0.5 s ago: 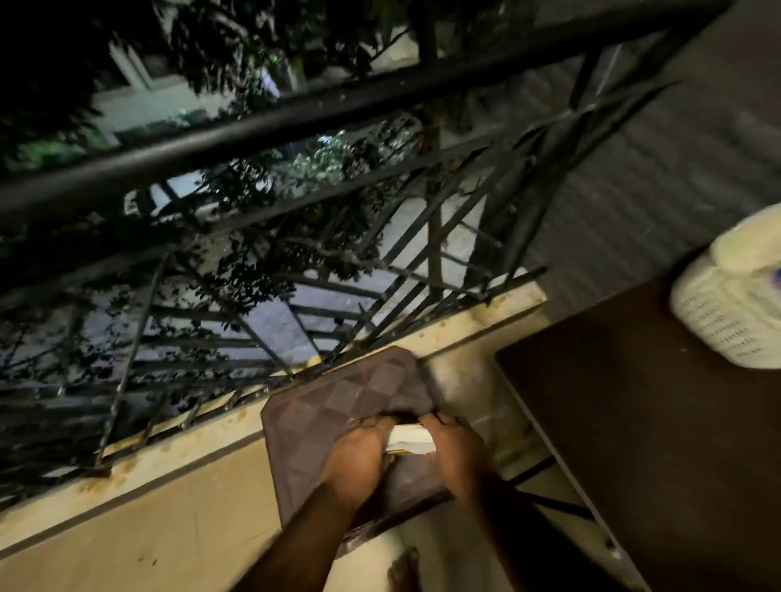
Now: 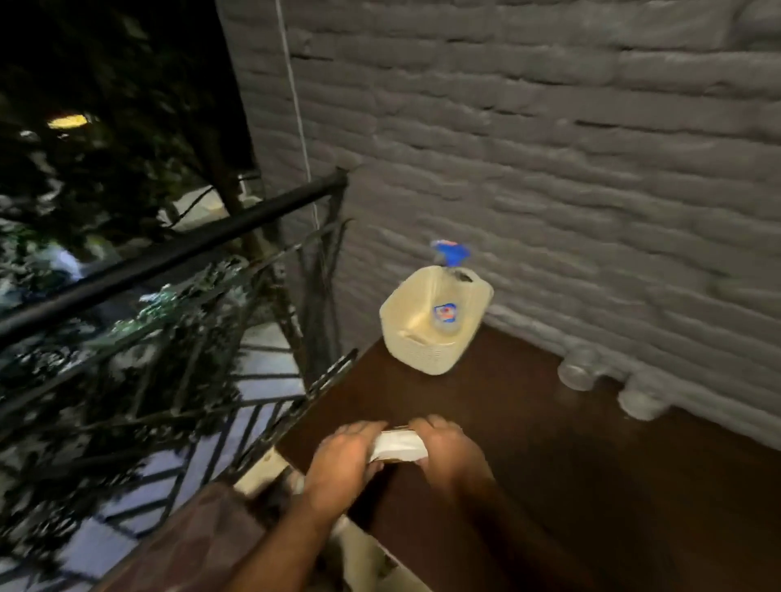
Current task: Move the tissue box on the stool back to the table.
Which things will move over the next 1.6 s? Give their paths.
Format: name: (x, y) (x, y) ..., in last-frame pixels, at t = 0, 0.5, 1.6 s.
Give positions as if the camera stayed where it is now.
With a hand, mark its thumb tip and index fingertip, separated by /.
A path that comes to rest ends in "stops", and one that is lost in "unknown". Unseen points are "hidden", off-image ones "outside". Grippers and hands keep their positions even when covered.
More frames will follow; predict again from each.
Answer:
wooden tissue box with white tissues: (398, 447) (602, 449) outside
left hand: (392, 458)/(399, 415) (582, 453)/(599, 413) (762, 437)/(761, 410)
right hand: (428, 453)/(417, 419) (630, 464)/(622, 432) outside

